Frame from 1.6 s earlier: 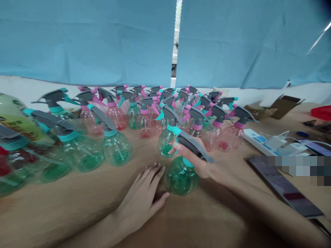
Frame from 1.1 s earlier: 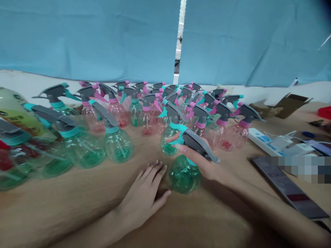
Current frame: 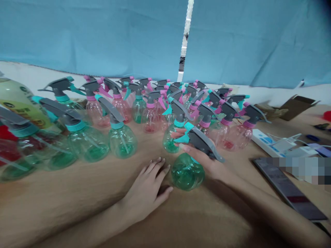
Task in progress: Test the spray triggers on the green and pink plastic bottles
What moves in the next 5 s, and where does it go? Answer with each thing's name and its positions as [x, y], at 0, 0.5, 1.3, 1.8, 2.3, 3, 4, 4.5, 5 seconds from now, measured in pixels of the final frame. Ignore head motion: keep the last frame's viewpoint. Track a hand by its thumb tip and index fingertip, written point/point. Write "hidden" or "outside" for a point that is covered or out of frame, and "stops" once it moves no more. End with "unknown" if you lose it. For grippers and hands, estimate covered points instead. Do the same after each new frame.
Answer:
right hand: [182, 147]/[175, 136] [182, 148]/[176, 137] [186, 143]/[183, 147] [184, 145]/[179, 138] [184, 144]/[177, 132] [183, 147]/[178, 134] [184, 145]/[180, 141] [187, 146]/[183, 148] [185, 147]/[178, 138]

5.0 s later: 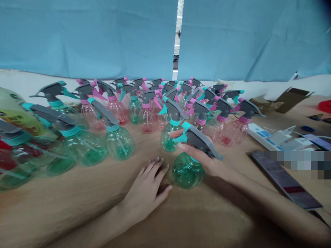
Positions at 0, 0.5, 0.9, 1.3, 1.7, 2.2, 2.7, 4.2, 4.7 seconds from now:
right hand: [181, 146]/[174, 137] [180, 147]/[174, 133] [180, 148]/[174, 131] [180, 148]/[174, 133] [181, 147]/[175, 140] [180, 145]/[182, 147] [181, 147]/[175, 139] [181, 148]/[175, 136] [181, 145]/[181, 145]

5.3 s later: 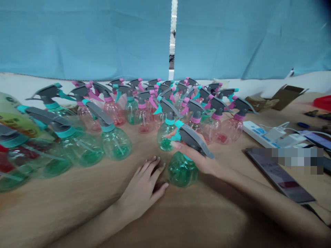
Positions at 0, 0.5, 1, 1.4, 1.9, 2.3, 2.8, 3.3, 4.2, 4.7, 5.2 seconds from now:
green spray bottle: [183, 164] [184, 163] [183, 164] [168, 166] [145, 156] [140, 143] [141, 139] [142, 136] stops
green spray bottle: [167, 133] [167, 133] [167, 133] [167, 133] [167, 133] [167, 133] [167, 133] [167, 133] [168, 139] [181, 174] [217, 189]
left hand: [166, 184]/[165, 166] [165, 183]/[164, 166] [173, 184]/[167, 157] [177, 180]/[163, 152] [148, 167]/[136, 147] [131, 178]/[123, 158] [133, 178]/[129, 160] [133, 176]/[130, 160] [142, 181]/[142, 166] [185, 192]/[169, 159] [221, 206]/[207, 166]
right hand: [174, 145]/[172, 139] [175, 145]/[176, 131] [174, 145]/[175, 135] [152, 150]/[161, 144] [132, 159]/[139, 137] [128, 142]/[138, 124] [130, 134]/[137, 120] [173, 134]/[176, 131] [162, 137]/[173, 129] [178, 179]/[185, 156] [211, 176]/[201, 149]

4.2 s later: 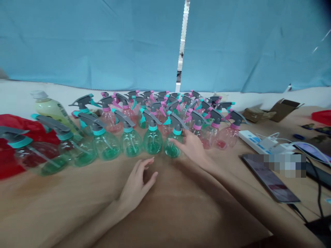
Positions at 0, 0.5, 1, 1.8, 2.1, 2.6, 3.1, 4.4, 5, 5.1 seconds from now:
green spray bottle: [175, 141] [186, 169] [215, 179] [197, 159] [194, 156] stops
left hand: [153, 173]/[153, 161] [188, 184]/[175, 157] [216, 195]/[205, 164] [177, 180]/[176, 157] [178, 181]/[177, 162] stops
right hand: [170, 139]/[178, 133] [183, 170]/[189, 155] [206, 164]/[200, 148] [190, 143]/[185, 141] [190, 140]/[186, 141] [191, 140]/[188, 143] [193, 138]/[191, 145] [190, 141]/[188, 141] [190, 141]/[190, 144] [190, 141]/[192, 146]

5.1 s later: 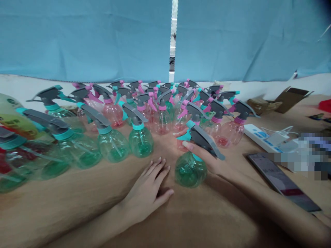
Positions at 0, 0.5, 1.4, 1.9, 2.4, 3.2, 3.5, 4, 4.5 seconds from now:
right hand: [185, 145]/[187, 150] [186, 144]/[195, 150] [186, 143]/[188, 149] [186, 146]/[191, 150] [185, 147]/[184, 146] unknown

